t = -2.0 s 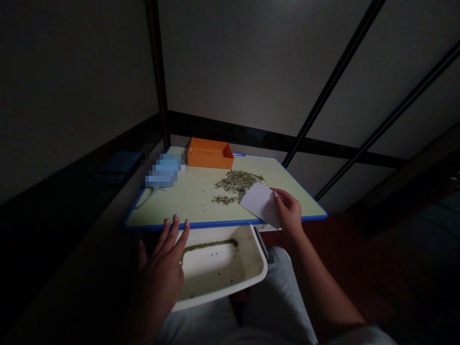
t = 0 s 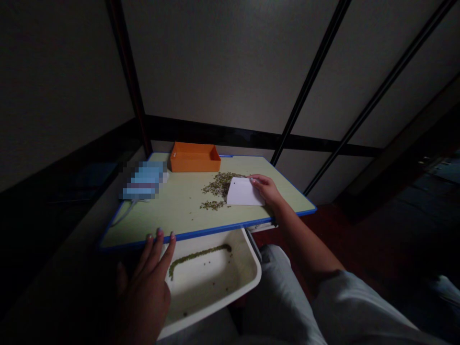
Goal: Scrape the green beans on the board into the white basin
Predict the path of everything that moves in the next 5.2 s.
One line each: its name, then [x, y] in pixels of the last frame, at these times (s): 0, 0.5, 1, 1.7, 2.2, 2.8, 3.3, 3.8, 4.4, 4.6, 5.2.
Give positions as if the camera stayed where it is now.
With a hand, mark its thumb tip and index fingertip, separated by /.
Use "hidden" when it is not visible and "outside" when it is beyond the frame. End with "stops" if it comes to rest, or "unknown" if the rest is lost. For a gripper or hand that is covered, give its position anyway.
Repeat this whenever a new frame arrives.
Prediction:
white plastic scraper: [244, 192] [244, 194] [246, 195] [244, 196] [244, 199] [241, 203] [235, 208] [232, 211] [231, 212] [230, 207] [202, 196]
right hand: [251, 181]/[247, 179] [250, 183]/[248, 181] [252, 184]/[250, 182] [250, 185]/[247, 183] [250, 187]/[246, 185] [249, 191]/[245, 189] [244, 195]/[240, 194] [242, 198]/[237, 196] [243, 198]/[239, 196] [242, 194]/[239, 192] [213, 187]/[209, 183]

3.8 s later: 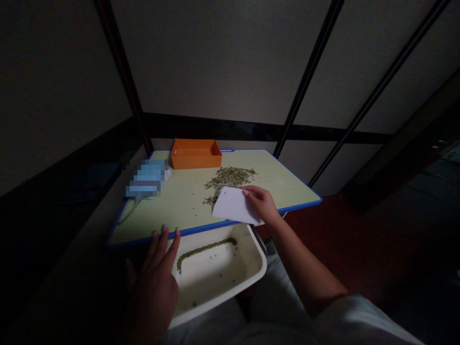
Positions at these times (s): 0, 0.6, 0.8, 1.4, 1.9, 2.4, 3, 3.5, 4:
white plastic scraper: [234, 205] [234, 206] [232, 202] [204, 192] [210, 205] [212, 209] [199, 206] [208, 210] [242, 196]
left hand: [160, 271]/[179, 234] [160, 271]/[179, 234] [155, 277]/[179, 235] [157, 276]/[179, 236] [154, 278]/[179, 236] [158, 277]/[176, 236] [156, 278]/[170, 238] [156, 278]/[171, 238] [151, 287]/[169, 244]
right hand: [244, 192]/[239, 190] [245, 191]/[241, 189] [244, 188]/[241, 186] [215, 182]/[210, 178] [217, 190]/[213, 187] [219, 191]/[214, 189] [205, 188]/[200, 187] [215, 191]/[210, 190] [252, 185]/[250, 181]

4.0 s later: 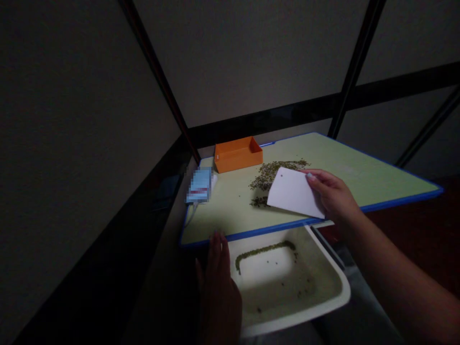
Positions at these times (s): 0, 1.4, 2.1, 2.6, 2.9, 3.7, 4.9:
white plastic scraper: [294, 193] [304, 181] [302, 186] [302, 188] [301, 188] [296, 188] [299, 186]
left hand: [216, 281]/[225, 242] [219, 267]/[222, 238] [221, 264]/[224, 238] unknown
right hand: [306, 178]/[302, 174] [318, 170]/[314, 165] [316, 174]/[312, 170] [314, 175]/[310, 172] [313, 176]/[308, 172] [310, 177]/[303, 172] [315, 173]/[308, 169]

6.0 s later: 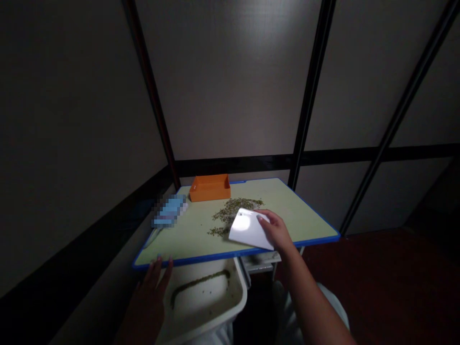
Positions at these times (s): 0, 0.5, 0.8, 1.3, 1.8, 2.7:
white plastic scraper: [249, 228] [250, 220] [253, 219] [251, 224] stops
left hand: [153, 294]/[170, 265] [157, 295]/[165, 267] [159, 296]/[166, 267] [174, 292]/[166, 264] stops
right hand: [259, 216]/[256, 211] [260, 214]/[258, 210] [266, 213]/[265, 207] [261, 215]/[259, 211] stops

